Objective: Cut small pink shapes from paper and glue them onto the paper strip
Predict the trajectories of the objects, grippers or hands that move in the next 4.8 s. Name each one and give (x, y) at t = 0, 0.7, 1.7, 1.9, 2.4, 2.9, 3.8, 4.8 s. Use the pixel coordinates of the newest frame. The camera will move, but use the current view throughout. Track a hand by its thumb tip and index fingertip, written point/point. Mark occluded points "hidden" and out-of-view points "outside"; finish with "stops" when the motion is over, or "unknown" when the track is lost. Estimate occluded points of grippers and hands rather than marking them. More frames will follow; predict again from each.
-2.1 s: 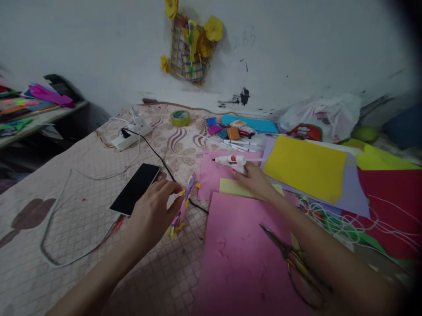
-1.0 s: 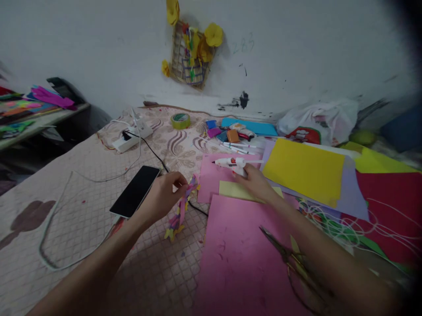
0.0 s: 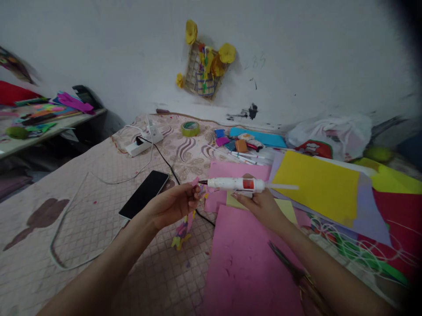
white hot glue gun: (239, 184) (240, 184) (246, 173) (246, 174) (246, 173) (228, 190) (237, 176) (223, 195)
small pink paper cutout: (195, 183) (196, 181) (198, 192) (198, 192) (198, 193) (198, 193) (198, 194) (195, 197)
left hand: (195, 186)/(196, 187) (195, 185)/(196, 189) (197, 196)/(194, 199) (196, 197)/(194, 200) (195, 197)/(193, 200) (195, 197)/(194, 201) (194, 197)/(194, 201) (192, 201)/(191, 201)
right hand: (235, 194)/(242, 195) (236, 192)/(241, 195) (242, 184)/(247, 192) (242, 183)/(246, 190) (242, 183)/(247, 190) (232, 196)/(233, 196) (236, 186)/(239, 187) (229, 199)/(230, 200)

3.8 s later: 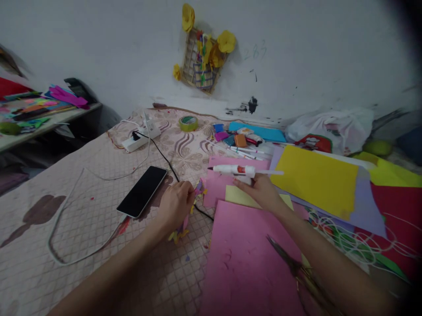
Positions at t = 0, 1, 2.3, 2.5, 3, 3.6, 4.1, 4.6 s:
white hot glue gun: (236, 170) (222, 190) (234, 168) (227, 167) (227, 167) (232, 170) stops
left hand: (192, 193)/(193, 196) (190, 196)/(189, 196) (178, 192)/(177, 190) (180, 194)/(179, 193) (177, 193)/(177, 191) (215, 239)/(221, 241) (216, 273)/(224, 266) (220, 268)/(224, 274)
right hand: (235, 181)/(237, 182) (227, 194)/(229, 195) (233, 178)/(236, 179) (228, 176)/(231, 176) (234, 181)/(238, 172) (279, 242)/(271, 232) (282, 271)/(271, 265) (272, 277)/(262, 271)

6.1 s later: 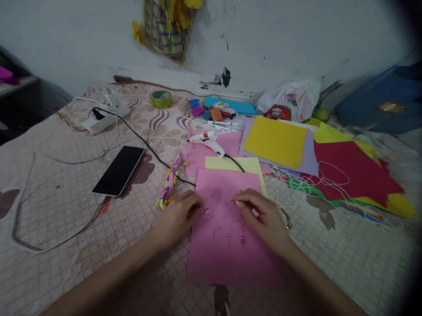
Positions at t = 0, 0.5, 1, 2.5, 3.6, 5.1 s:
white hot glue gun: (208, 139) (208, 139) (208, 139) (208, 139) (208, 139) (221, 132)
small pink paper cutout: (205, 211) (205, 211) (205, 211) (208, 212) (209, 208) (169, 168)
left hand: (200, 208)/(205, 210) (205, 209)/(206, 209) (199, 203)/(205, 201) (202, 215)/(206, 216) (203, 209)/(208, 209) (169, 170)/(169, 176)
right hand: (239, 204)/(232, 203) (230, 201)/(223, 201) (226, 207)/(219, 208) (221, 212)/(214, 213) (217, 211)/(214, 212) (214, 146)/(212, 145)

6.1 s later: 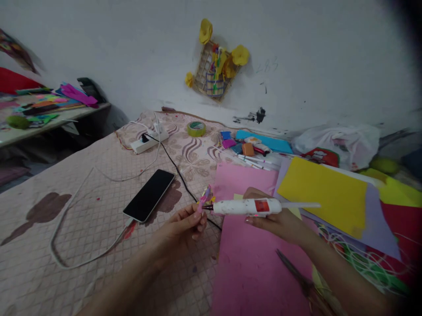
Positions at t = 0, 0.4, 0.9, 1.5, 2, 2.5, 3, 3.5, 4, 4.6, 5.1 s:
white hot glue gun: (251, 207) (251, 206) (246, 180) (249, 178) stops
decorated multicolored paper strip: (205, 195) (205, 195) (205, 195) (205, 195) (205, 195) (201, 215) (201, 214) (200, 214) stops
small pink paper cutout: (200, 206) (199, 206) (192, 213) (196, 219) (196, 222) (197, 219) stops
left hand: (203, 214)/(202, 215) (200, 211)/(197, 217) (188, 214)/(188, 218) (190, 221)/(192, 226) (191, 228)/(190, 232) (192, 217)/(193, 222) (192, 214)/(193, 218) (192, 215)/(193, 218) (191, 217)/(193, 220) (192, 214)/(193, 216) (188, 209)/(188, 205)
right hand: (245, 217)/(249, 215) (246, 217)/(250, 214) (247, 189)/(248, 189) (263, 194)/(267, 182) (210, 240)/(208, 234) (204, 233)/(206, 230) (208, 235)/(206, 219) (203, 224)/(204, 215) (200, 215)/(202, 209) (199, 217)/(202, 208) (206, 218)/(205, 205)

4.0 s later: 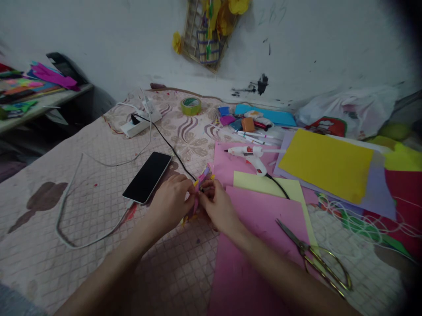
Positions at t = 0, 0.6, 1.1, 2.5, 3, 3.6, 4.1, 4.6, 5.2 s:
small pink paper cutout: hidden hidden hidden (235, 235) (234, 236) (235, 235) (239, 234) (241, 224) (220, 189)
left hand: (191, 195)/(193, 199) (191, 193)/(193, 194) (187, 188)/(186, 184) (232, 240)/(238, 237) (225, 238)/(231, 237) (227, 238)/(234, 239) (233, 243)/(238, 243) (236, 225)/(239, 228) (218, 191)/(215, 198)
right hand: (200, 193)/(202, 187) (199, 195)/(201, 187) (206, 196)/(204, 183) (250, 239)/(245, 242) (244, 240)/(242, 242) (245, 241)/(243, 243) (250, 240)/(244, 241) (252, 221)/(248, 222) (249, 163)/(251, 166)

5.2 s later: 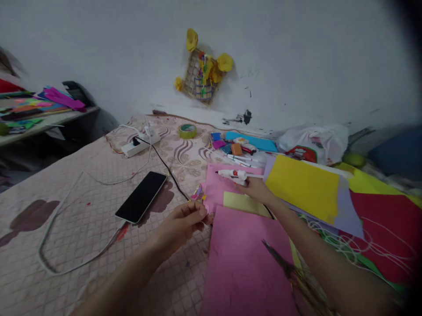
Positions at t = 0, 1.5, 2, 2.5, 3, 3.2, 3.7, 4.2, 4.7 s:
white hot glue gun: (234, 176) (234, 203) (236, 202) (234, 202) (221, 168) stops
decorated multicolored paper strip: (197, 193) (197, 193) (197, 193) (197, 193) (197, 193) (197, 193) (197, 193) (195, 206) (195, 206)
small pink paper cutout: (209, 208) (194, 199) (195, 199) (194, 198) (187, 195) (188, 202) (188, 217) stops
left hand: (208, 210)/(205, 216) (196, 199)/(196, 204) (195, 199)/(196, 204) (194, 198)/(194, 203) (184, 198)/(183, 200) (186, 205)/(185, 210) (185, 217)/(183, 223) (189, 220)/(186, 227) (189, 215)/(186, 221)
right hand: (237, 184)/(240, 186) (233, 214)/(237, 210) (233, 213)/(237, 210) (233, 213)/(236, 210) (220, 176)/(224, 181) (224, 181)/(226, 178) (237, 190)/(234, 179) (202, 222)/(194, 215) (190, 226)/(186, 223)

